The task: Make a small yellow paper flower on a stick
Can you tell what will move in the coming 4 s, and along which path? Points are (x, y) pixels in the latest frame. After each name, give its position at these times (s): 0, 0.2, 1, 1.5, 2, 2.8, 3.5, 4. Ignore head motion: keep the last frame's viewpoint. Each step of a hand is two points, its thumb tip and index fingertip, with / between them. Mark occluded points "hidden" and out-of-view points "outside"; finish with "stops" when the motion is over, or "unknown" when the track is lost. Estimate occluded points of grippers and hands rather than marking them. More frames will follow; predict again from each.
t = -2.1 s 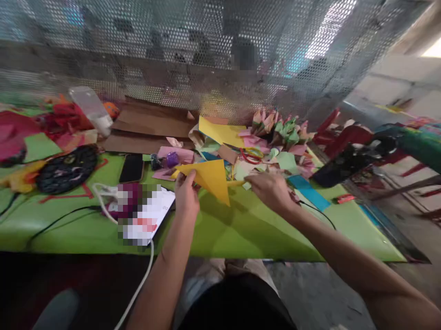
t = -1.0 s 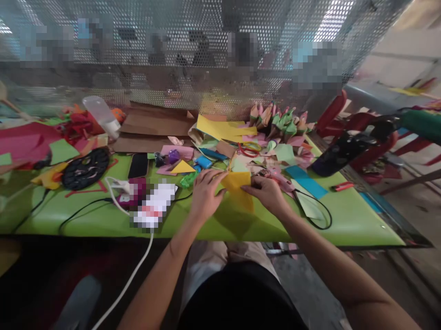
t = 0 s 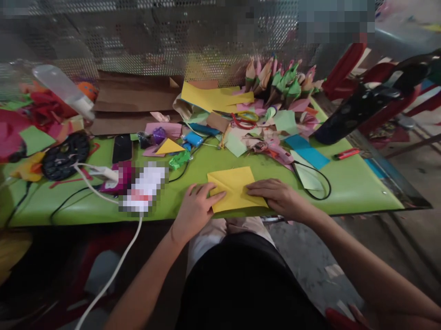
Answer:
yellow paper square: (234, 189) (234, 186) (231, 181) stops
left hand: (208, 205)/(225, 194) (212, 203)/(225, 195) (210, 188)/(209, 186) (210, 189)/(208, 176) (209, 189)/(207, 171) (214, 187)/(221, 182) (228, 212)/(233, 190) (224, 210)/(230, 190)
right hand: (265, 196)/(245, 196) (256, 202)/(246, 195) (252, 178)/(244, 178) (250, 180)/(243, 181) (250, 179)/(244, 179) (249, 180)/(243, 178) (249, 182)/(241, 177) (248, 210)/(238, 194)

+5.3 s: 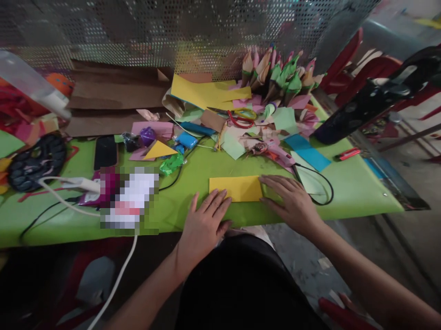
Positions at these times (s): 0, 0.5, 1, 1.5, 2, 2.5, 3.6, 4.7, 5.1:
yellow paper square: (236, 189) (244, 187) (229, 203) (224, 197) (226, 192) stops
left hand: (228, 220)/(233, 199) (229, 199)/(240, 177) (201, 196)/(215, 203) (208, 218)/(213, 210) (203, 199)/(200, 186) (203, 200)/(207, 193) (202, 198)/(206, 191) (214, 213)/(222, 198) (223, 223)/(222, 201)
right hand: (263, 197)/(258, 180) (254, 194)/(245, 175) (252, 209)/(236, 197) (250, 203)/(240, 204) (245, 191)/(244, 176) (244, 193)/(238, 194) (244, 193)/(238, 194) (248, 198)/(229, 194) (233, 223)/(220, 207)

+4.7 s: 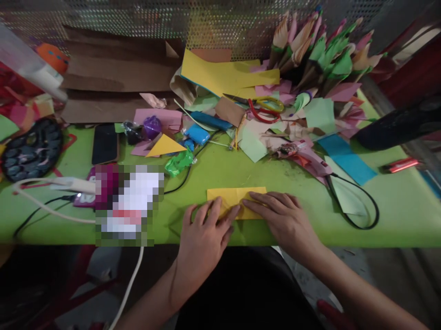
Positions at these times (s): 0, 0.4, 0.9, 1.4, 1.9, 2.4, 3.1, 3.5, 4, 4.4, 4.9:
yellow paper square: (237, 202) (237, 200) (235, 203) (243, 212) (243, 212) (233, 179) (237, 163) (234, 174) (236, 164) (241, 180) (244, 181)
left hand: (225, 223)/(236, 206) (235, 236)/(234, 209) (217, 239)/(225, 213) (234, 272)/(239, 252) (246, 271)/(245, 248) (239, 192)/(232, 188) (228, 159)/(224, 151) (215, 153)/(222, 154) (200, 149)/(218, 149) (225, 177)/(224, 156) (239, 165)/(232, 165)
right hand: (266, 210)/(244, 203) (247, 238)/(233, 218) (273, 239)/(258, 221) (267, 236)/(257, 230) (270, 240)/(260, 237) (262, 226)/(255, 218) (246, 173)/(253, 172) (248, 167)/(244, 175) (258, 160)/(254, 167) (268, 159)/(265, 167) (276, 113)/(267, 112)

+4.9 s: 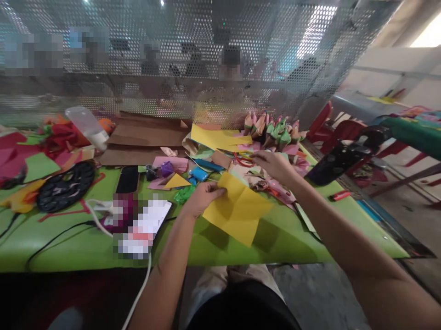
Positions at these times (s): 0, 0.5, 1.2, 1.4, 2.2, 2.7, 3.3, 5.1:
yellow paper square: (237, 208) (236, 208) (234, 206) (235, 208) (236, 214) (237, 217) stops
red-handled scissors: (238, 158) (243, 159) (250, 162) (258, 181) (267, 196) (260, 201) stops
left hand: (231, 191)/(227, 194) (225, 191)/(224, 193) (222, 190)/(221, 193) (222, 191)/(222, 193) (224, 193)/(224, 193) (226, 196)/(225, 196) stops

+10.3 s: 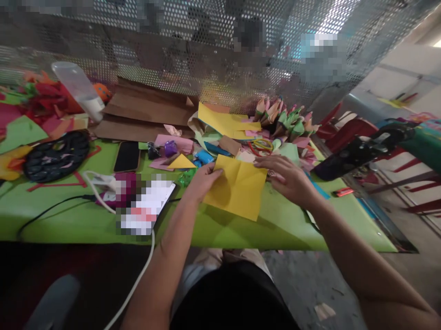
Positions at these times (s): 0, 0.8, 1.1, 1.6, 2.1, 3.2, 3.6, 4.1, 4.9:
yellow paper square: (236, 187) (237, 175) (241, 170) (242, 167) (246, 160) (255, 157) (240, 167) (246, 170) (253, 161)
right hand: (270, 175)/(251, 166) (248, 174)/(250, 174) (249, 171)/(256, 171) (255, 170)/(258, 168) (246, 173)/(245, 168) (265, 165)/(265, 166) (247, 175)/(247, 171) (254, 169)/(252, 167) (276, 157)/(263, 157)

